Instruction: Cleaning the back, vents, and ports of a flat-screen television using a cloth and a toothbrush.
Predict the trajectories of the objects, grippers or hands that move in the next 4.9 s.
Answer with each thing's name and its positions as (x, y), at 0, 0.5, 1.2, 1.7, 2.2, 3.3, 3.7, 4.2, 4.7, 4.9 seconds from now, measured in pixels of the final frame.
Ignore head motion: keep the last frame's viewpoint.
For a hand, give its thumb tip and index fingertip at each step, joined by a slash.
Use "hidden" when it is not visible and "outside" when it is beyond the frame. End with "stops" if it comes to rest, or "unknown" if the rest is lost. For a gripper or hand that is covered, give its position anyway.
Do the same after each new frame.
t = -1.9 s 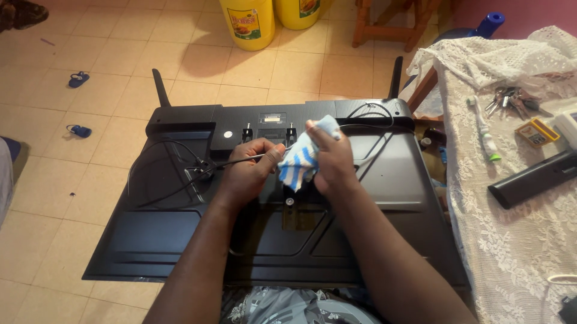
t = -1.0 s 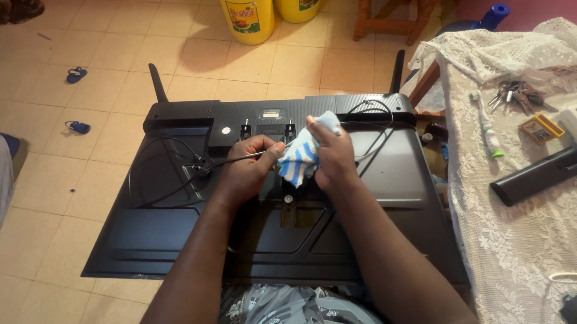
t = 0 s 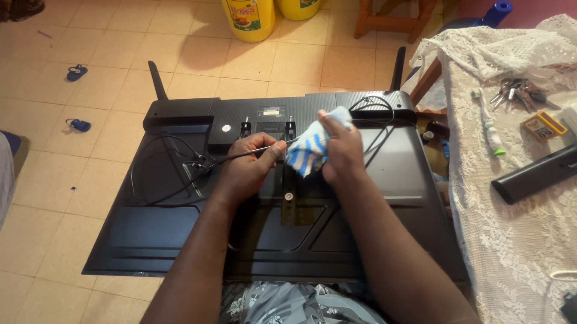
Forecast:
blue and white striped cloth: (314, 144) (323, 140) (354, 130) (330, 148) (382, 105) (308, 164) (316, 156) (310, 159) (310, 159) (324, 155)
left hand: (284, 146)/(282, 154) (279, 145)/(277, 156) (274, 142)/(274, 151) (275, 147)/(275, 155) (275, 148)/(275, 156) (283, 151)/(276, 154) (285, 151)/(277, 157) (285, 148)/(278, 166) stops
right hand: (322, 113)/(320, 115) (331, 110)/(328, 113) (377, 109)/(372, 109) (342, 122)/(336, 127) (406, 77)/(395, 79) (322, 132)/(322, 133) (332, 120)/(328, 122) (320, 123)/(322, 121) (320, 126)/(316, 127) (338, 122)/(336, 122)

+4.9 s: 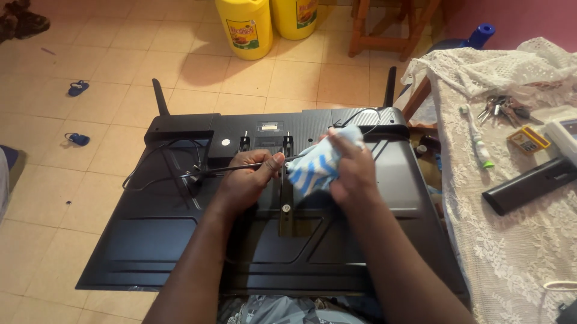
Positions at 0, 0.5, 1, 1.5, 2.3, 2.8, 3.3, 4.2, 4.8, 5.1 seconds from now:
black flat-screen television: (273, 200) (273, 200) (273, 200) (273, 200) (273, 200) (273, 200) (273, 200) (273, 200) (265, 201) (259, 192)
blue and white striped cloth: (318, 164) (336, 152) (300, 174) (301, 179) (341, 105) (305, 141) (306, 126) (370, 104) (370, 106) (372, 85)
black power cord: (242, 167) (239, 164) (241, 169) (241, 169) (242, 170) (247, 177) (247, 181) (243, 177) (230, 138) (224, 132)
left hand: (282, 158)/(276, 177) (277, 153)/(272, 174) (283, 164)/(280, 175) (287, 170)/(284, 177) (294, 175)/(288, 180) (293, 175)/(287, 177) (293, 176)/(286, 180) (292, 167)/(282, 169) (252, 136)/(236, 138) (242, 130)/(235, 132)
right hand: (331, 133)/(328, 133) (353, 124)/(347, 124) (308, 140)/(305, 142) (307, 144)/(305, 147) (339, 87)/(348, 70) (316, 142)/(301, 128) (313, 103)/(303, 95) (377, 85)/(401, 62) (372, 84)/(386, 85) (378, 58)/(391, 60)

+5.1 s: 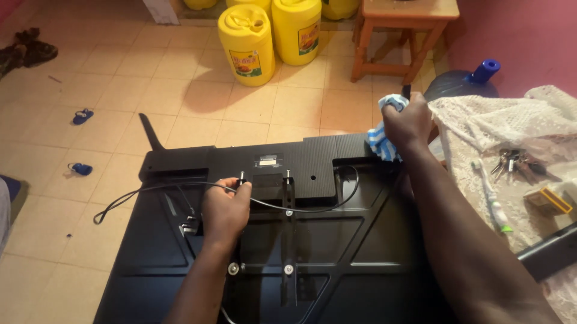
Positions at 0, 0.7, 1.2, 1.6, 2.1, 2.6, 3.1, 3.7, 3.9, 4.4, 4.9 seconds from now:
black flat-screen television: (266, 248) (269, 215) (266, 204) (264, 197) (264, 198) (263, 193) (261, 197) (266, 193) (264, 192) (267, 191) (268, 186)
blue and white striped cloth: (384, 131) (469, 49) (488, 38) (480, 35) (500, 30) (535, 23) (555, 26) (546, 22) (545, 8) outside outside
black power cord: (229, 189) (198, 196) (186, 212) (178, 206) (179, 214) (171, 212) (417, 222) stops
left hand: (248, 184)/(241, 185) (228, 167)/(220, 161) (228, 174)/(221, 166) (224, 177)/(220, 164) (216, 179)/(216, 167) (210, 182)/(214, 172) (205, 199)/(189, 238) (261, 108)/(208, 73) (260, 99)/(199, 67) (261, 96)/(194, 65) (267, 103)/(193, 70)
right hand: (390, 105)/(403, 106) (496, 17)/(510, 9) outside (522, 18)/(530, 15) (538, 13)/(551, 5) outside outside outside outside outside outside

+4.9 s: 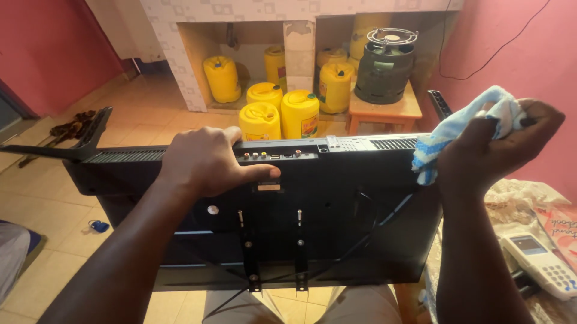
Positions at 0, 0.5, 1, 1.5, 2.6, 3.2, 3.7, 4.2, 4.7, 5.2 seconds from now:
black flat-screen television: (273, 232) (275, 233) (278, 232) (272, 233) (274, 230) (276, 236) (268, 238) (262, 238) (264, 237) (270, 236)
blue and white striped cloth: (460, 126) (463, 127) (419, 97) (359, 127) (322, 124) (383, 128) (532, 263) outside stops
white and green toothbrush: hidden hidden hidden hidden hidden (479, 261) (479, 261) (479, 261) (468, 255) (500, 248)
left hand: (277, 179)/(231, 155) (276, 180)/(234, 156) (281, 179)/(238, 156) (280, 182)/(248, 150) (284, 182)/(265, 145) (283, 184)/(262, 145) (278, 183)/(247, 160) (275, 185)/(244, 162) (279, 187)/(244, 161) (290, 186)/(254, 153)
right hand: (487, 135)/(505, 123) (486, 129)/(507, 121) (395, 116)/(400, 90) (355, 145)/(340, 132) (329, 145)/(315, 138) (371, 158)/(354, 140) (512, 260)/(511, 249) (473, 273)/(487, 269) (460, 263)/(468, 260) (479, 259)/(485, 247)

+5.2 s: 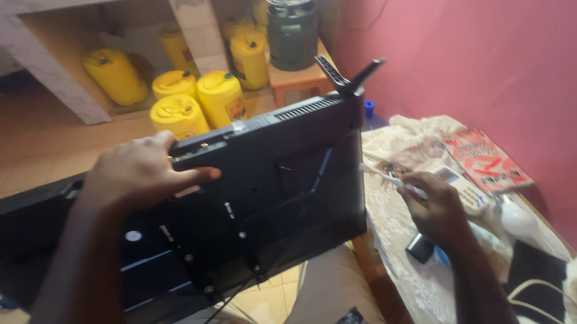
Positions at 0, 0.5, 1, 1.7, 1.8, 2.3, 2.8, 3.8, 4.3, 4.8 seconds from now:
white and green toothbrush: (397, 183) (276, 137) (263, 114) (269, 119) (268, 120) (261, 112) (253, 103) (267, 108) (271, 121) (287, 130)
right hand: (400, 191)/(403, 180) (325, 155)/(316, 132) (305, 126)/(298, 109) (308, 136)/(304, 119) (301, 137)/(300, 120) (300, 133)/(300, 119) (308, 138)/(305, 122) (307, 137)/(308, 121) (317, 137)/(316, 122) (312, 137)/(309, 119)

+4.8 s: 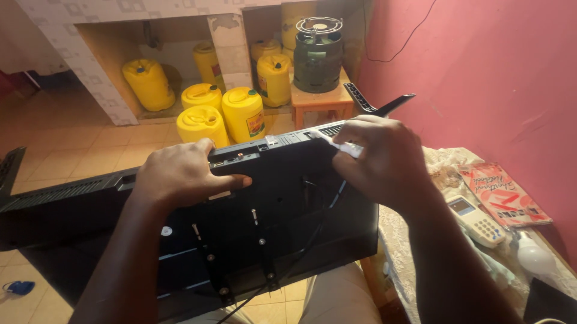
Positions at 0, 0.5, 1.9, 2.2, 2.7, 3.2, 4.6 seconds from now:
white and green toothbrush: (341, 145) (334, 140) (332, 134) (348, 141) (348, 142) (345, 142) (338, 146)
right hand: (340, 155)/(338, 139) (325, 140)/(335, 140) (329, 135)/(332, 129) (345, 141)/(348, 138) (349, 145)/(351, 140) (346, 144)/(348, 140) (336, 151)/(339, 145)

